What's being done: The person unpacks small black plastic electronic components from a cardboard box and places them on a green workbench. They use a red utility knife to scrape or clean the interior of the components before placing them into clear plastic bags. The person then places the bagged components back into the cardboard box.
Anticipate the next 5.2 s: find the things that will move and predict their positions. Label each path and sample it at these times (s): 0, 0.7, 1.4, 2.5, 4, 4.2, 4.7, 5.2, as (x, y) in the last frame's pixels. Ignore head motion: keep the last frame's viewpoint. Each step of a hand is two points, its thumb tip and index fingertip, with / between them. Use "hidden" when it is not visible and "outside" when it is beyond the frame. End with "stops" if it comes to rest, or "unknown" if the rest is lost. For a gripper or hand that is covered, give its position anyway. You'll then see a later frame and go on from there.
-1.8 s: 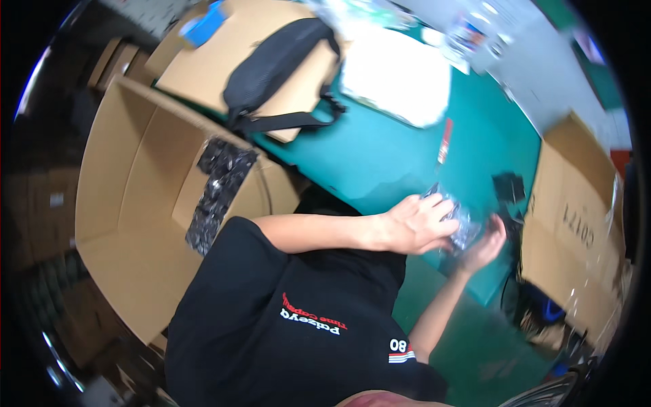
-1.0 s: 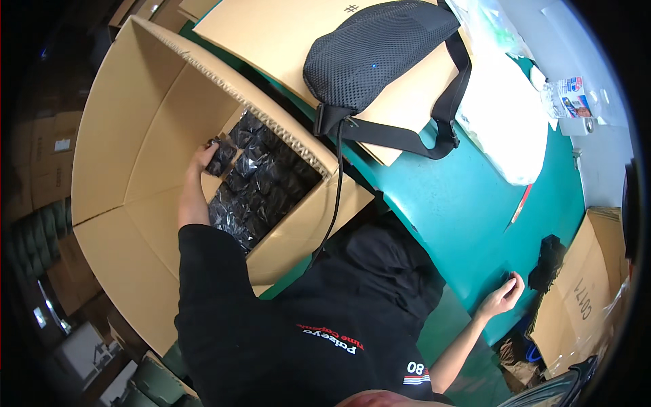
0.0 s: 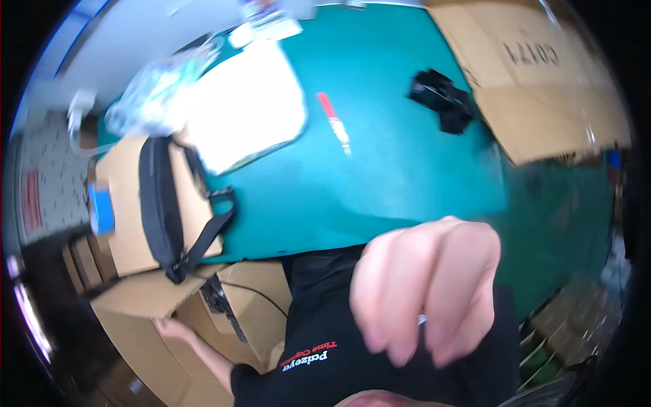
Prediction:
red utility knife: (335, 122) (335, 122) (335, 122) (335, 122) (335, 122) (335, 122) (335, 122) (341, 158)
black plastic component: (430, 90) (430, 90) (430, 90) (414, 85) (363, 101) stops
left hand: (155, 311)/(156, 309) (347, 210)/(350, 212) (404, 156)/(400, 160) (320, 141)/(330, 130) (359, 141)/(357, 142) (363, 145)/(360, 145) (356, 144)/(352, 143) (341, 136)/(341, 133)
right hand: (424, 351)/(427, 336) (549, 331)/(559, 314) (265, 345)/(261, 336) (414, 91)/(424, 66) (325, 307)/(313, 295) (281, 258)/(249, 240) (291, 240)/(289, 233) (389, 82)/(393, 48)

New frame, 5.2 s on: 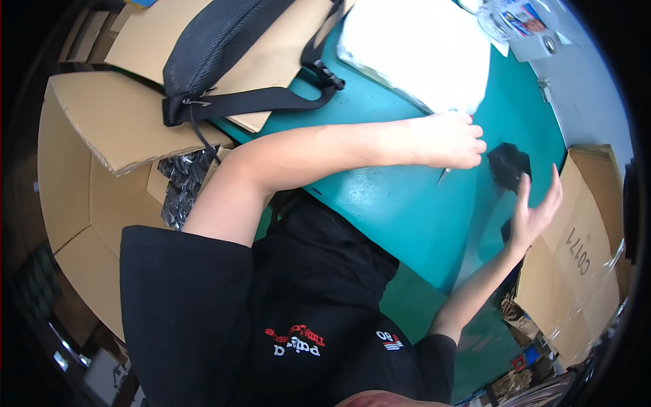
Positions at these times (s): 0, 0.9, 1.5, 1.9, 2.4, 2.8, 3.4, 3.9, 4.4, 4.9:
red utility knife: (446, 173) (459, 193) (472, 215) (467, 169) (484, 193) (491, 272) (469, 297) (474, 301) (480, 314) (487, 228)
left hand: (458, 157)/(460, 154) (473, 206)/(462, 208) (495, 217)/(464, 223) (497, 161)/(475, 170) (517, 198)/(488, 205) (508, 305)/(467, 305) (485, 317)/(447, 315) (494, 315)/(454, 314) (500, 339)/(463, 327) (513, 248)/(491, 240)
right hand: (527, 174)/(553, 165) (491, 178)/(518, 163) (496, 173)/(523, 160) (537, 202)/(547, 197) (250, 313)/(222, 262) (289, 351)/(264, 334) (249, 283)/(232, 233) (212, 284)/(195, 253) (249, 329)/(218, 299) (278, 364)/(270, 356)

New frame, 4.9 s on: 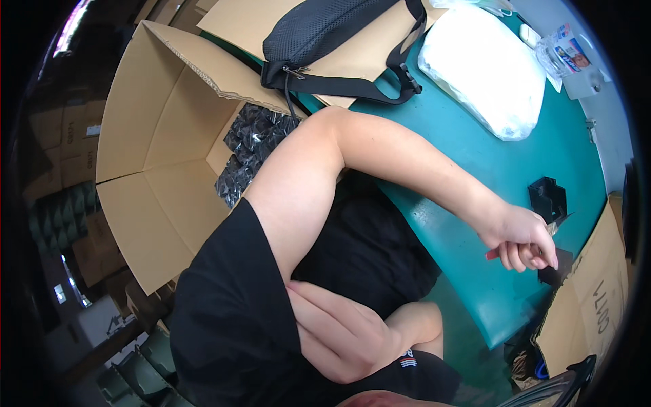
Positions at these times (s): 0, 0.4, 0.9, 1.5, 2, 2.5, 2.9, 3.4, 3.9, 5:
red utility knife: (529, 238) (528, 182) (521, 188) (529, 272) (523, 301) (546, 269) outside (91, 237) (90, 200) (511, 202)
left hand: (550, 267)/(530, 255) (553, 205)/(537, 202) (544, 209)/(528, 203) (545, 315)/(520, 293) (515, 355)/(490, 333) (571, 332)/(531, 315) unknown
right hand: (303, 331)/(299, 318) (302, 328)/(298, 319) (302, 321)/(301, 306) (298, 320)/(296, 302) (300, 315)/(295, 299) (296, 297)/(304, 214) (292, 301)/(291, 278) (288, 330)/(288, 307) (298, 292)/(308, 274) (536, 220)/(557, 199)

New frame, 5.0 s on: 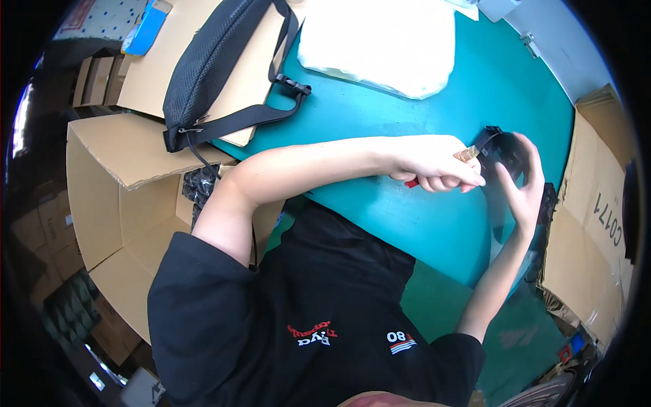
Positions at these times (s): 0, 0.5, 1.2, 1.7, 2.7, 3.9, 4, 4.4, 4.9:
red utility knife: (453, 163) (452, 194) (463, 133) (462, 127) (460, 158) (466, 159) (465, 162) (473, 139) (472, 137)
black plastic component: (500, 153) (497, 158) (491, 158) (514, 155) (492, 166) stops
left hand: (482, 183)/(458, 189) (480, 219)/(456, 222) (460, 141)/(462, 132) (460, 132)/(463, 121) (454, 160)/(462, 149) (463, 162)/(455, 155) (463, 162)/(456, 156) (470, 142)/(462, 136) (471, 137)/(464, 130)
right hand: (499, 166)/(516, 135) (501, 183)/(525, 151) (494, 190)/(510, 151) (493, 153)/(534, 146) (464, 172)/(496, 147) (464, 172)/(495, 147) unknown

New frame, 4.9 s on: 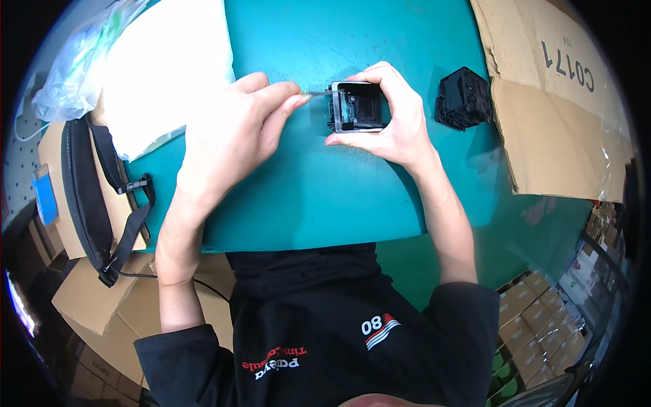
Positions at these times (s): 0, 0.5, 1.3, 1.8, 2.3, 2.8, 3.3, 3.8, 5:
red utility knife: (304, 95) (283, 82) (313, 122) (314, 125) (306, 135) (317, 148) (313, 149) (314, 150) (332, 137)
black plastic component: (357, 107) (356, 109) (345, 142) (347, 145) (359, 136) (354, 142) (349, 140) (349, 137) (374, 111)
left hand: (299, 98)/(291, 95) (279, 85)/(280, 77) (307, 125)/(322, 99) (306, 130)/(326, 108) (292, 144)/(299, 121) (297, 156)/(303, 135) (293, 160)/(294, 149) (294, 163)/(296, 151) (322, 144)/(324, 112)
right hand: (326, 139)/(353, 83) (328, 136)/(339, 73) (382, 168)/(340, 85) (388, 172)/(338, 90) (368, 206)/(365, 91) (362, 214)/(366, 105) (346, 207)/(353, 113) (335, 198)/(337, 126) (434, 77)/(362, 74)

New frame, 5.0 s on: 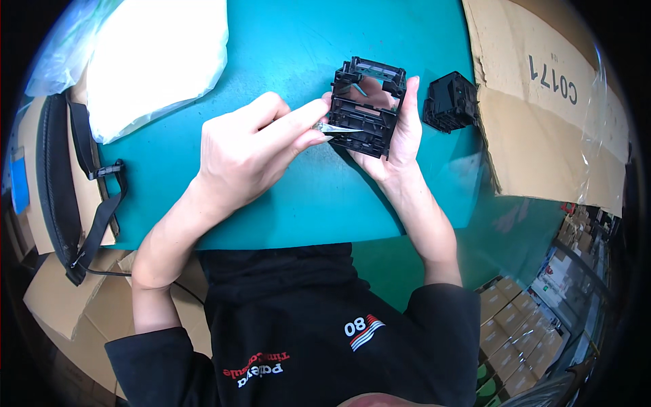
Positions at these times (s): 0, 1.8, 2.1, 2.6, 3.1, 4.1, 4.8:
red utility knife: (324, 128) (240, 154) (243, 160) (267, 183) (251, 193) (274, 187) (270, 185)
black plastic component: (366, 107) (337, 131) (348, 136) (331, 154) (339, 157) (332, 155) (329, 158)
left hand: (313, 135)/(319, 101) (311, 170)/(304, 87) (302, 175)/(283, 94) (290, 167)/(313, 139) (292, 181)/(306, 144) (292, 172)/(309, 134) (291, 165)/(315, 135)
right hand: (428, 79)/(359, 68) (316, 160)/(371, 65) (328, 166)/(364, 97) (323, 169)/(349, 110) (326, 167)/(360, 114) (319, 167)/(354, 117) (315, 169)/(352, 117)

